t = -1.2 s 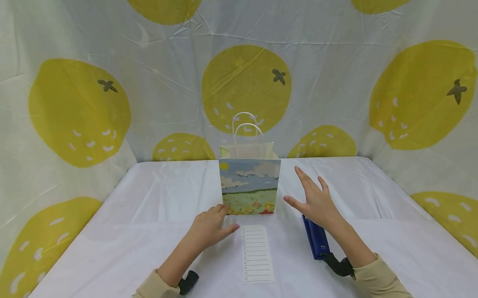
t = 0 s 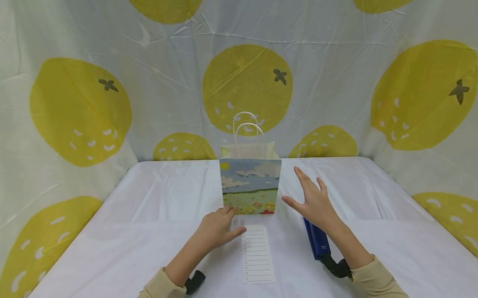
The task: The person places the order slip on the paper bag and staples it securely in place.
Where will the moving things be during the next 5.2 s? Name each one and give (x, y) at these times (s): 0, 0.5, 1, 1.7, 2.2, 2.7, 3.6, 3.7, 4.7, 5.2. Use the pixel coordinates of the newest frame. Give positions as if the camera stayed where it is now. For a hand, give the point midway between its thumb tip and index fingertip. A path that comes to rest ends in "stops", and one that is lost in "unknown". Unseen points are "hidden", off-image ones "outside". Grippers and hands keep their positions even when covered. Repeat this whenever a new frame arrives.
left hand: (246, 221) (250, 222) (253, 225) (254, 226) (254, 230) (254, 233) (252, 239) stops

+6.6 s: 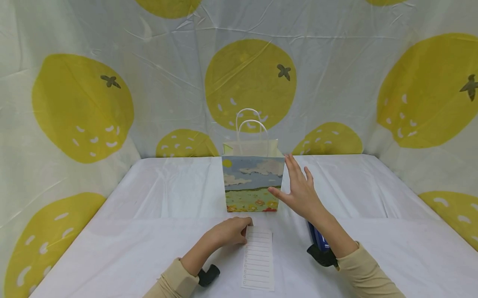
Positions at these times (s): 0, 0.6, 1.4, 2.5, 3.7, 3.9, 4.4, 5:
white lined order slip: (258, 258) (259, 261) (260, 251) (257, 237) (257, 205) (256, 200) (256, 193) (255, 189)
left hand: (255, 237) (257, 237) (257, 230) (256, 214) (250, 190) (250, 187) (250, 182) (249, 178)

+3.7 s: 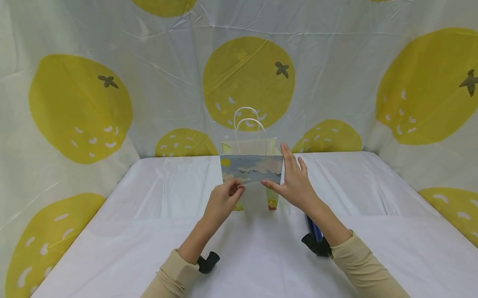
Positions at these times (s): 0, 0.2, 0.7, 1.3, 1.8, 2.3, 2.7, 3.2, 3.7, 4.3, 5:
white lined order slip: (255, 204) (255, 199) (254, 192) (254, 188) (253, 184) (254, 182) (254, 179) stops
left hand: (249, 189) (249, 186) (249, 181) (248, 177) (248, 173) (248, 170) (248, 166) stops

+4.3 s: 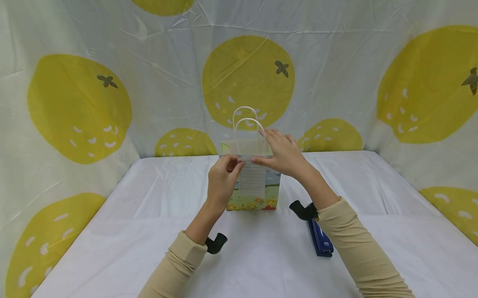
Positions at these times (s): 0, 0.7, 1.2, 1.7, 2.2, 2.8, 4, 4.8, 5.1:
left hand: (248, 163) (247, 163) (247, 162) (246, 161) (246, 161) (245, 160) (242, 159) (240, 152) (244, 152)
right hand: (261, 145) (261, 147) (259, 152) (260, 154) (260, 155) stops

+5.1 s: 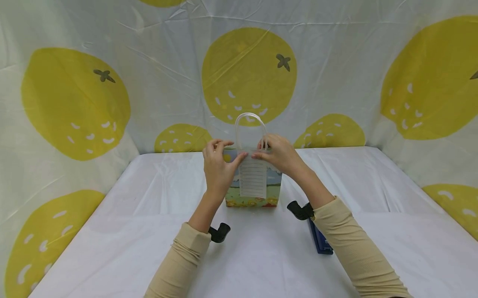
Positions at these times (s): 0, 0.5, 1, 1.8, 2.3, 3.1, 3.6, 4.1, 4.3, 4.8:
right hand: (261, 155) (261, 155) (263, 155) (271, 147) (272, 152) (275, 157) (275, 161) (276, 166) (276, 166) (275, 158)

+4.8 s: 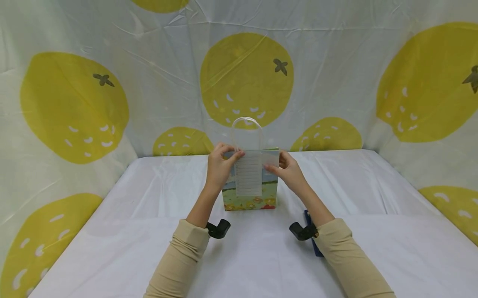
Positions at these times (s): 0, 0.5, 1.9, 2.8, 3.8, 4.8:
right hand: (272, 160) (266, 150) (265, 152) (278, 152) (290, 164) (301, 171)

